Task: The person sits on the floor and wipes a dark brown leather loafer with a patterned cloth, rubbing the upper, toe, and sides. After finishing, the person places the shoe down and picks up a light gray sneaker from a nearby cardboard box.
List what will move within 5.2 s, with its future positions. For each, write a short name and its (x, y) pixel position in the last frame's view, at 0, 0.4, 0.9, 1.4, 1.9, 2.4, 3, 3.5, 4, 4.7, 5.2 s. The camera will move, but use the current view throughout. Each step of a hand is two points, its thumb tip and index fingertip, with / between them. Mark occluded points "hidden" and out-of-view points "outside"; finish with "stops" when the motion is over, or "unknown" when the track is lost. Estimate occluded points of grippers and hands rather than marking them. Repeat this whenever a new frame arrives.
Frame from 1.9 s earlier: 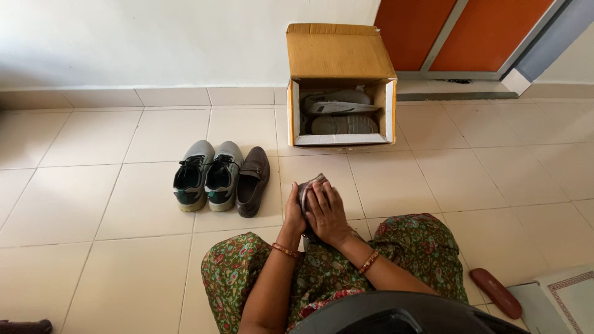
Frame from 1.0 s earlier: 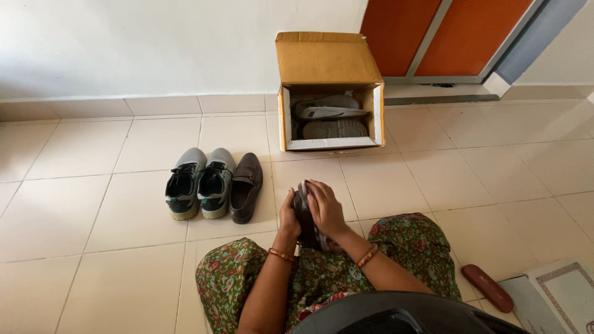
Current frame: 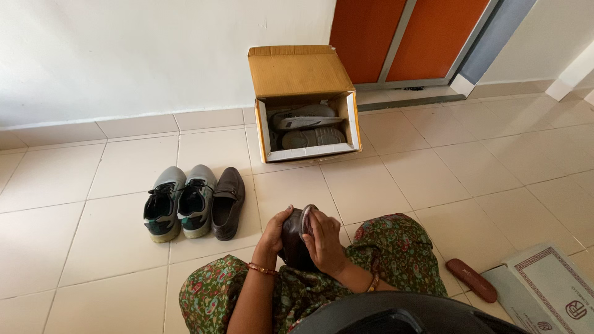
dark brown leather loafer: (295, 240) (296, 241) (298, 243) (303, 249) (301, 248) (302, 245) (298, 246) (305, 235) (300, 244) (295, 231) (301, 216)
checkered cloth: (310, 225) (319, 241) (305, 225) (310, 236) (295, 223) (305, 226) (315, 242) (318, 230) (316, 211) (317, 204) (329, 219)
left hand: (289, 207)/(299, 214) (286, 209)/(294, 212) (286, 211)/(298, 213) (268, 210)/(304, 219) (264, 212)/(303, 219) (263, 210)/(307, 216) (263, 211)/(299, 223) (282, 220)/(296, 216) (286, 216)/(284, 221) (266, 210)/(282, 225) (271, 209)/(281, 222)
right hand: (304, 234)/(309, 212) (306, 211)/(304, 207) (298, 224)/(295, 209) (305, 223)/(301, 226) (288, 251)/(291, 240) (296, 239)/(301, 218) (304, 224)/(292, 221) (327, 208)/(300, 212) (305, 225)/(304, 209) (295, 225)/(297, 201) (348, 185)/(347, 186)

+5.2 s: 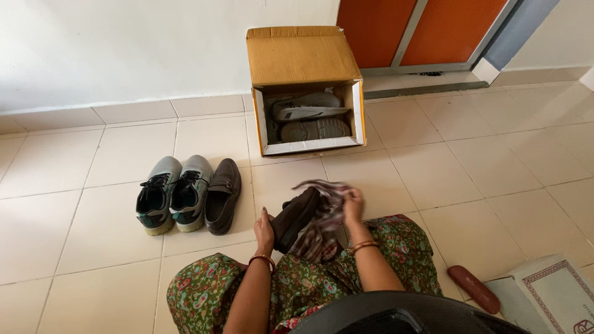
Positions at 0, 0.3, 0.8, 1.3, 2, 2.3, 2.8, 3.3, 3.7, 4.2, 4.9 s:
dark brown leather loafer: (294, 217) (287, 208) (293, 203) (289, 204) (289, 205) (289, 205) (289, 210) (293, 210) (290, 212) (294, 208) (297, 205)
checkered cloth: (323, 223) (356, 221) (325, 229) (326, 223) (326, 232) (326, 231) (312, 228) (327, 231) (326, 236) (320, 239) (312, 250)
left hand: (263, 208)/(273, 222) (262, 206)/(272, 216) (287, 213)/(286, 217) (284, 211)/(286, 211) (286, 214)/(290, 215) (288, 213)/(288, 216) (291, 214)/(282, 210) (292, 217)/(289, 212) (290, 217)/(284, 214) (288, 216)/(289, 210) (279, 215)/(284, 205)
right hand: (346, 188)/(345, 188) (392, 175)/(389, 178) (296, 253)/(291, 233) (292, 226)/(294, 214) (302, 237)/(299, 230) (296, 205)/(297, 202) (282, 177)/(290, 176) (298, 215)/(305, 211) (303, 238)/(310, 222) (304, 223)/(313, 220) (303, 246)/(306, 240)

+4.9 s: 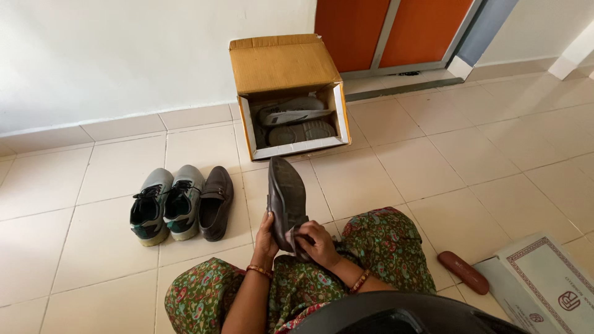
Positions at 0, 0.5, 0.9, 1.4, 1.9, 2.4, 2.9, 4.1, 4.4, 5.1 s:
dark brown leather loafer: (287, 202) (275, 207) (263, 211) (259, 210) (269, 211) (289, 211) (289, 214) (285, 208) (280, 213) (281, 219)
checkered cloth: (304, 241) (312, 242) (310, 233) (307, 229) (307, 237) (305, 210) (303, 203) (309, 217) (314, 227) (309, 218)
left hand: (270, 213)/(274, 204) (267, 212)/(266, 205) (269, 219)/(263, 213) (267, 218)/(264, 211) (272, 224)/(264, 214) (287, 229)/(283, 218) (292, 227)/(289, 212) (262, 208)/(278, 207) (273, 207)/(280, 211) (273, 229)/(264, 214)
right hand: (295, 239)/(297, 233) (315, 227)/(311, 228) (283, 230)/(281, 221) (266, 208)/(264, 196) (300, 225)/(292, 217) (284, 211)/(291, 190) (284, 190)/(292, 171) (281, 216)/(289, 197) (290, 232)/(294, 222) (271, 220)/(272, 206)

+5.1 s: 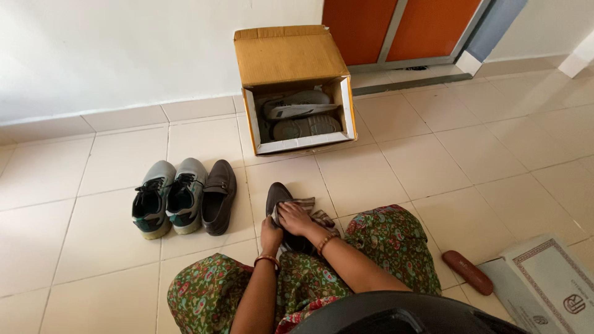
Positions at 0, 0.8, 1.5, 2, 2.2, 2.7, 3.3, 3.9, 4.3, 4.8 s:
dark brown leather loafer: (285, 215) (288, 216) (272, 226) stops
checkered cloth: (314, 215) (319, 229) (319, 217) (319, 225) (318, 227) (318, 225) (316, 224) (318, 225) stops
left hand: (278, 226)/(268, 210) (286, 229)/(279, 208) (272, 218)/(265, 213) (275, 222)/(270, 213) (278, 221)/(271, 214) (273, 226)/(272, 213) (357, 276)/(366, 264) outside/(532, 333) outside/(547, 329) outside/(535, 329)
right hand: (276, 216)/(276, 203) (301, 236)/(307, 220) (291, 218)/(290, 212) (295, 240)/(294, 227) (281, 245)/(284, 241) (300, 245)/(297, 242) (306, 251)/(301, 242) (308, 247)/(303, 238) stops

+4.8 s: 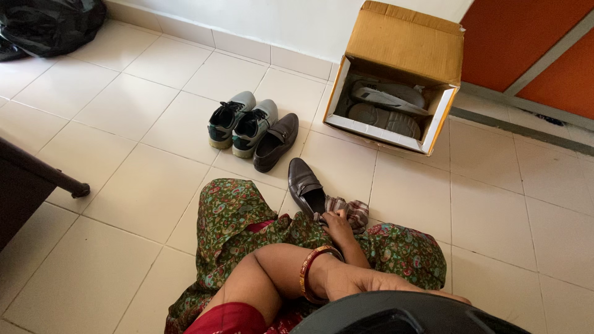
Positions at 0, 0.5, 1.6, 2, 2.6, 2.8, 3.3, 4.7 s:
dark brown leather loafer: (307, 189) (307, 189) (318, 176) (326, 189) (313, 197) (317, 186) (320, 187) (310, 182)
checkered cloth: (346, 213) (350, 214) (347, 211) (352, 197) (348, 194) (342, 201) (334, 193) (333, 202)
left hand: outside (403, 321)/outside (297, 174)/(317, 173) (312, 191)/(329, 192) (303, 180)/(327, 186) (294, 173)/(319, 180) (295, 171)/(320, 179) (301, 172)/(320, 175)
right hand: (325, 229)/(323, 216) (325, 223)/(327, 216) (355, 204)/(366, 188) (329, 191)/(339, 171) (320, 195)/(327, 176) (308, 210)/(309, 190) (305, 191)/(305, 175) (315, 179)/(312, 168)

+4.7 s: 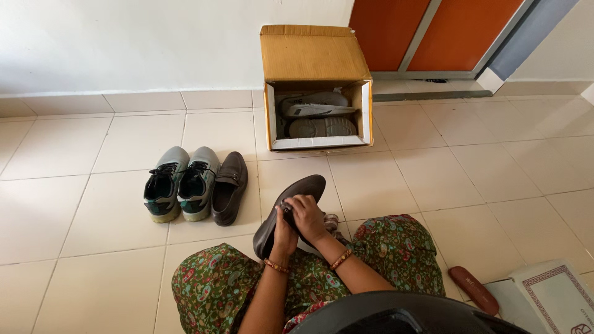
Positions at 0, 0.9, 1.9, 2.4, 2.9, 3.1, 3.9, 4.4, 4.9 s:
checkered cloth: (323, 223) (322, 225) (323, 229) (321, 227) (313, 220) (316, 218) (321, 200) (323, 215) (324, 231)
left hand: (277, 208)/(294, 201) (271, 209)/(299, 207) (253, 212)/(286, 202) (260, 210)/(286, 204) (279, 207)/(293, 200) (293, 211)/(302, 205) (300, 216)/(311, 210) (294, 216)/(304, 209) (280, 213)/(291, 205)
right hand: (295, 208)/(288, 199) (292, 217)/(290, 207) (288, 233)/(283, 221) (283, 225)/(280, 215) (300, 216)/(298, 200) (305, 199)/(306, 181) (297, 197)/(298, 179) (302, 193)/(314, 176) (298, 223)/(301, 206)

